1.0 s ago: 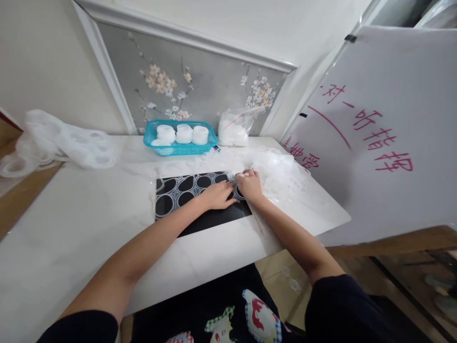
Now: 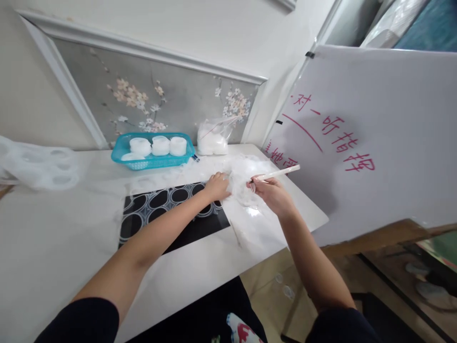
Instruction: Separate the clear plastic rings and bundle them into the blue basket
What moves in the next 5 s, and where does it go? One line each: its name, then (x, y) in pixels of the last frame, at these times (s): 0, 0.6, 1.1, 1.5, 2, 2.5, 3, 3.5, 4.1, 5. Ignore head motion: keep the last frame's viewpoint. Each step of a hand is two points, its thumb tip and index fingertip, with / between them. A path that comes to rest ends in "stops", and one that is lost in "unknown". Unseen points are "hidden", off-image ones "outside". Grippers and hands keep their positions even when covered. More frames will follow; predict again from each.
white pen-shaped craft knife: (276, 173) hidden hidden hidden (241, 186) (240, 199) (233, 208) (234, 218) (218, 215) (218, 215)
bunch of clear plastic rings: (251, 189) (257, 195) (224, 207) (209, 215) (220, 202) hidden hidden hidden hidden hidden
left hand: (229, 193)/(228, 187) (255, 159)/(252, 152) (214, 197)/(220, 193) (200, 210)/(205, 194) (208, 219)/(211, 214) (215, 233)/(216, 219) (221, 231)/(223, 217) (222, 230)/(224, 217) (207, 243)/(206, 225) (207, 246)/(209, 225)
right hand: (253, 179)/(252, 181) (265, 181)/(264, 181) (233, 188)/(237, 188) (222, 197)/(224, 196) (220, 192)/(220, 195) (220, 205)/(221, 211) (225, 205)/(223, 209) (228, 207)/(223, 208) (206, 215)/(206, 220) (214, 204)/(209, 205)

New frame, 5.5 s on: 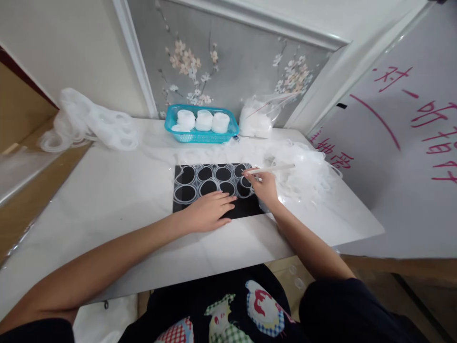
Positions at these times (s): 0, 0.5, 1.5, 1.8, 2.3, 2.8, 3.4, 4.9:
white pen-shaped craft knife: (270, 170) (292, 167) (263, 178) (256, 181) (252, 187) (276, 164) (259, 191) (283, 170)
left hand: (231, 221)/(236, 208) (248, 193)/(244, 192) (236, 202)/(240, 200) (235, 202)/(240, 198) (237, 199)/(241, 198) (239, 192)/(242, 191) (244, 175)/(241, 178) (161, 98)/(194, 135)
right hand: (247, 172)/(243, 176) (270, 164)/(267, 166) (246, 186)/(244, 187) (245, 187)/(243, 189) (256, 174)/(251, 177) (264, 164)/(260, 168) (248, 194)/(244, 198) (260, 172)/(255, 174)

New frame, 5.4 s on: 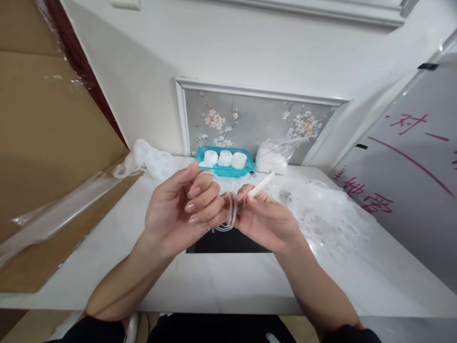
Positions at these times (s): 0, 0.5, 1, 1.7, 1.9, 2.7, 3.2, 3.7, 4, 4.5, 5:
white pen-shaped craft knife: (258, 188) (264, 206) (266, 213) (252, 234) (324, 178) (251, 200) (244, 213) (244, 201) (244, 194) (225, 210) (220, 219)
bunch of clear plastic rings: (227, 212) (267, 191) hidden hidden hidden hidden hidden hidden hidden hidden hidden
left hand: (207, 163)/(189, 201) (236, 194)/(234, 188) (237, 250)/(243, 235) (237, 251)/(243, 234) (236, 255)/(241, 234) (224, 251)/(227, 242) (225, 252)/(227, 241) (223, 253)/(225, 242) (223, 257)/(221, 241) (219, 258)/(214, 237) (217, 254)/(211, 242)
right hand: (248, 196)/(243, 198) (272, 178)/(269, 181) (246, 219)/(246, 221) (252, 217)/(248, 216) (288, 177)/(282, 179) (234, 208)/(234, 210) (227, 225)/(226, 227) (252, 192)/(246, 192) (228, 199)/(226, 202) (210, 225)/(209, 228) (213, 221)/(210, 221)

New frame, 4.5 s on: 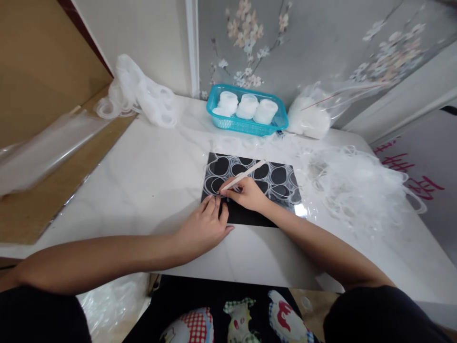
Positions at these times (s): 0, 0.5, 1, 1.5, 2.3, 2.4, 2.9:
white pen-shaped craft knife: (242, 176) (232, 184) (307, 130) (434, 127) (432, 136) (442, 137) (369, 133)
bunch of clear plastic rings: hidden hidden (262, 179) (349, 162) (333, 160) (338, 161) (304, 143)
left hand: (230, 225)/(224, 203) (228, 222)/(221, 208) (239, 176)/(239, 152) (321, 141)/(335, 112) (326, 141)/(316, 118) (324, 131)/(320, 112) (303, 139)/(283, 99)
right hand: (222, 192)/(220, 194) (224, 185)/(221, 186) (263, 147)/(262, 154) (391, 124)/(359, 133) (378, 132)/(355, 140) (395, 133)/(368, 138) (335, 127)/(330, 129)

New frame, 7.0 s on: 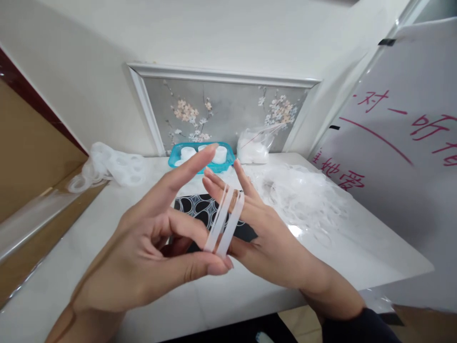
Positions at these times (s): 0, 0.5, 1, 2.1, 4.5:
bunch of clear plastic rings: (225, 221) (231, 219) (224, 227) (236, 202) (216, 197)
right hand: (209, 239)/(192, 186) (252, 281)/(207, 191) (231, 317)/(186, 259) (271, 290)/(228, 172) (254, 261)/(205, 187)

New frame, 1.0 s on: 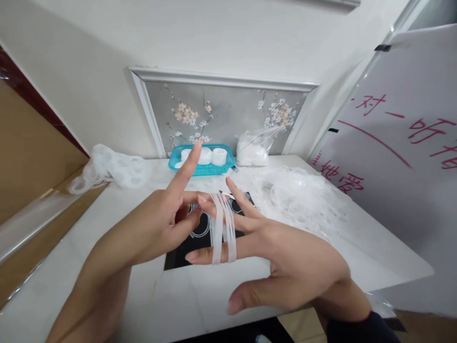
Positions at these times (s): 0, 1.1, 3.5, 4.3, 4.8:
bunch of clear plastic rings: (223, 229) (235, 205) (216, 199) (230, 186) (225, 187)
left hand: (201, 214)/(196, 145) (194, 236)/(196, 154) (221, 214)/(164, 135) unknown
right hand: (230, 319)/(186, 261) (268, 291)/(227, 175) (251, 262)/(204, 190) (328, 148)/(226, 168) (315, 144)/(224, 166)

